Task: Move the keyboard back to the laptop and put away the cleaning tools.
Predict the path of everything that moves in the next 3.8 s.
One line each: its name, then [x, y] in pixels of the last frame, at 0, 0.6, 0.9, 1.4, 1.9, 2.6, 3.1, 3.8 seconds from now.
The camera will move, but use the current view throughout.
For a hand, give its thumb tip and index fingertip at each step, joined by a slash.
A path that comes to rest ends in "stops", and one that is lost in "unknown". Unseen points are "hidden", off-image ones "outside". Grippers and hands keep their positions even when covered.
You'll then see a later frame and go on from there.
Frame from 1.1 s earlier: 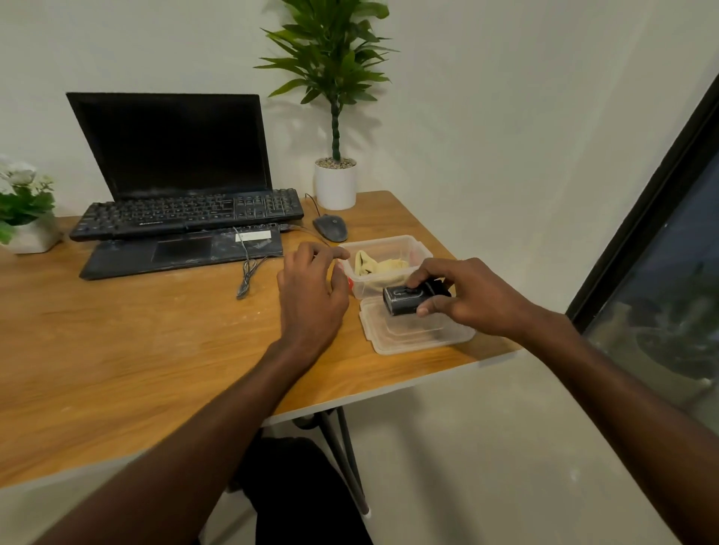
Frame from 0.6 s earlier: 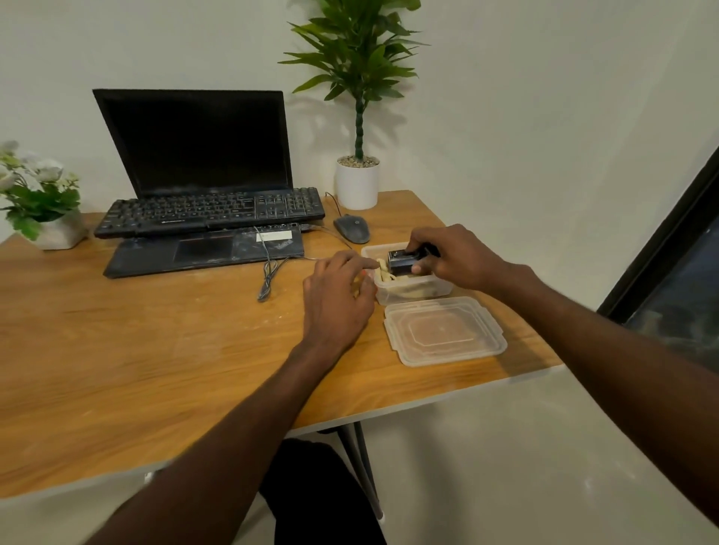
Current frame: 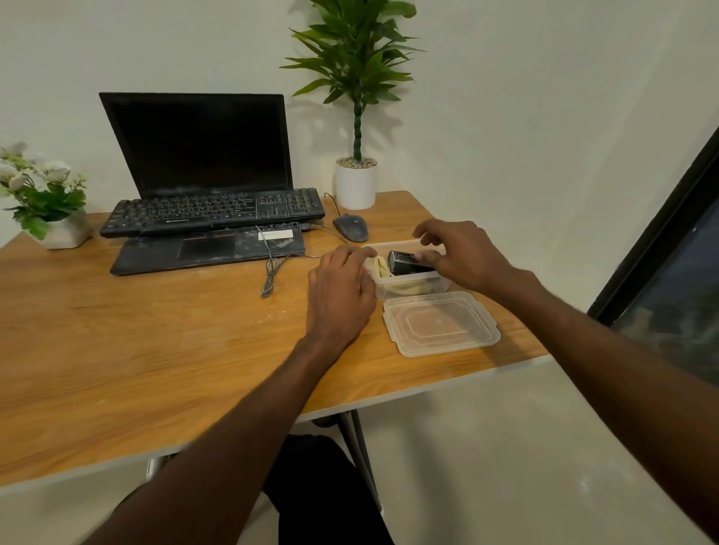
clear plastic container lid: [440, 323] [442, 326] [437, 265] [410, 253] [406, 256] [404, 258] [411, 255] [412, 255]
left hand: [365, 273]/[372, 255] [390, 317]/[383, 324] [384, 267]/[379, 253] [352, 274]/[363, 264] [360, 259]/[357, 248] [365, 259]/[362, 271] [378, 258]/[366, 258] [374, 258]/[366, 255]
right hand: [418, 253]/[418, 237] [486, 308]/[487, 303] [495, 257]/[490, 246] [475, 260]/[460, 241] [457, 258]/[460, 245] [421, 265]/[422, 253] [432, 256]/[447, 242] [441, 249]/[455, 245]

